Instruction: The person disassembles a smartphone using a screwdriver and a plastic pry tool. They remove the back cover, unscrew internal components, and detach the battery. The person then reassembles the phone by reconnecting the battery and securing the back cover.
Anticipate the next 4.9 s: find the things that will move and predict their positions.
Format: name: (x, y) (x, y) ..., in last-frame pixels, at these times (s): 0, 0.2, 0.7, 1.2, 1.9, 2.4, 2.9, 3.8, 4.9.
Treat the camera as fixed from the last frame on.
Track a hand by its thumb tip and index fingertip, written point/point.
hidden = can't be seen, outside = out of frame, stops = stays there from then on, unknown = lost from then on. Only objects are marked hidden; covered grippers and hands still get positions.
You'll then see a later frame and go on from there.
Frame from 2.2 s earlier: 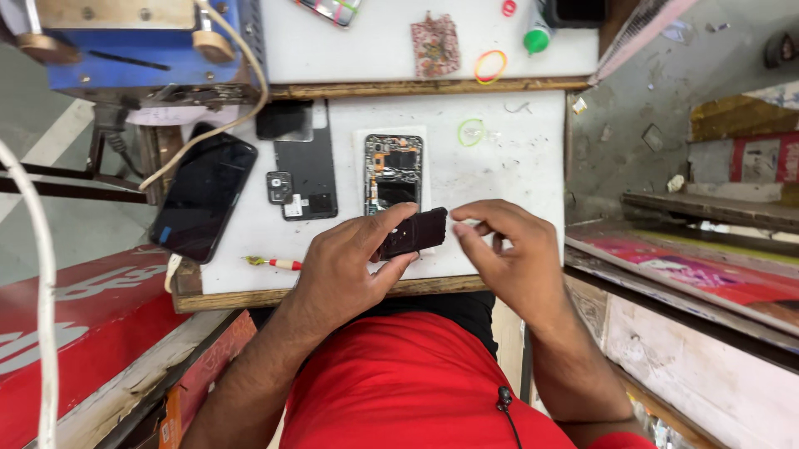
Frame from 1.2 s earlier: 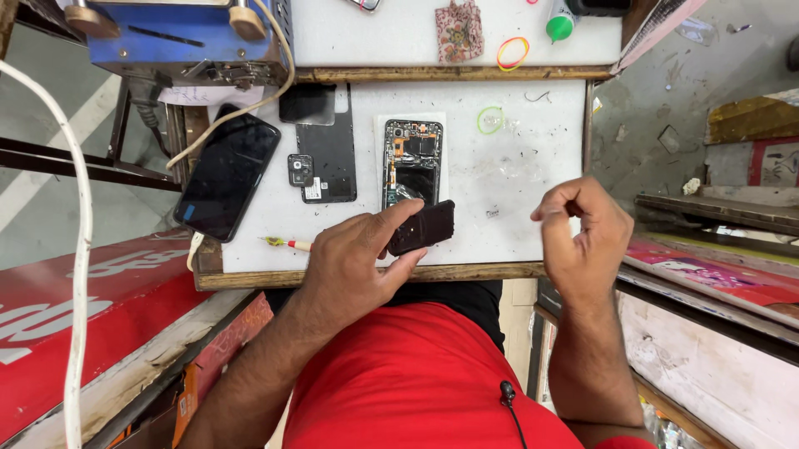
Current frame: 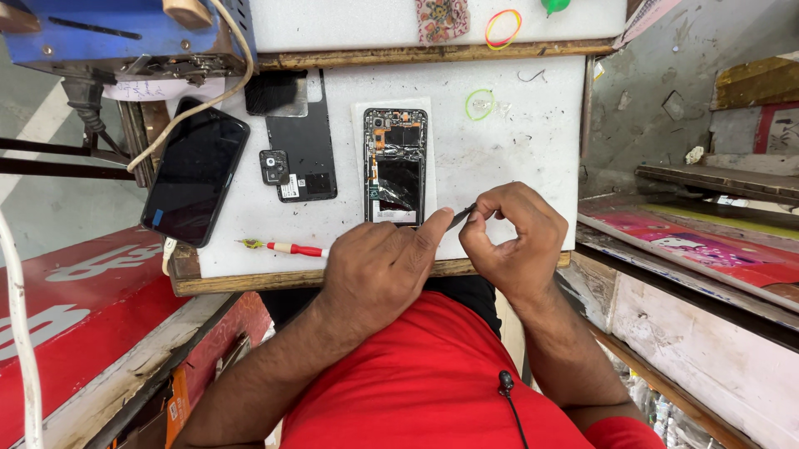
black plastic motherboard cover: (454, 220) (461, 221) (442, 222) (453, 224) (445, 232) (448, 224) (444, 221) (448, 224) (496, 218)
left hand: (424, 234)/(444, 207) (438, 238)/(449, 207) (444, 251)/(438, 189) (448, 246)/(449, 198) (444, 259)/(442, 203) (432, 250)/(439, 204) (439, 245)/(437, 194) (402, 227)/(403, 210) (466, 294)/(436, 291)
right hand: (479, 212)/(483, 210) (485, 213)/(489, 209) (507, 198)/(499, 212) (485, 198)/(490, 200) (544, 187)/(535, 210) (481, 205)/(482, 198) (517, 194)/(513, 198) (465, 227)/(463, 228) (513, 214)/(501, 225)

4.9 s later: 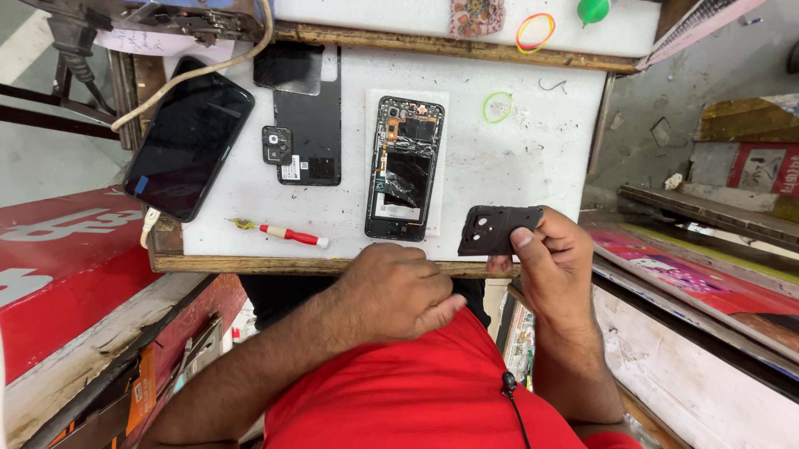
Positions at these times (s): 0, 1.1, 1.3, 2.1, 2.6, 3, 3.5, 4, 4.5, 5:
black plastic motherboard cover: (499, 231) (450, 233) (428, 231) (358, 146) (339, 155) (392, 136) (411, 130) stops
glossy black film sheet: (408, 167) (408, 167) (408, 167) (408, 163) (412, 145) (395, 175) (403, 179) (405, 175) stops
left hand: (461, 305)/(431, 299) (440, 277)/(447, 211) (420, 258)/(425, 219) (366, 183)/(358, 136) (350, 193)/(337, 150) (383, 170)/(387, 125) (398, 149)/(406, 116) (394, 140)/(410, 111) (394, 140)/(411, 109) (401, 138)/(404, 110)
right hand: (517, 229)/(503, 238) (466, 238)/(455, 238) (446, 235)/(432, 235) (399, 212)/(402, 175) (427, 167)/(428, 158) (395, 216)/(386, 196) (406, 215)/(391, 206) (409, 216)/(394, 206) stops

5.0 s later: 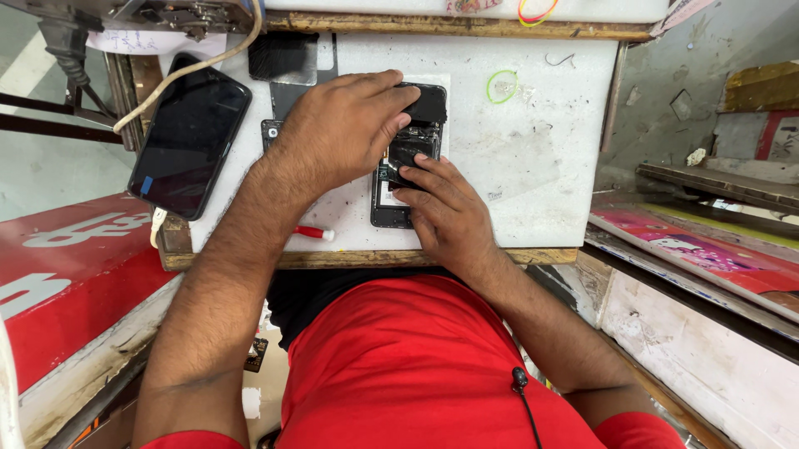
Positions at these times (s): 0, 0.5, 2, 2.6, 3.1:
left hand: (405, 120)/(407, 91) (405, 127)/(406, 92) (381, 116)/(395, 77) (385, 103)/(401, 38) (367, 140)/(374, 103)
right hand: (420, 207)/(400, 194) (418, 204)/(401, 190) (409, 170)/(402, 129) stops

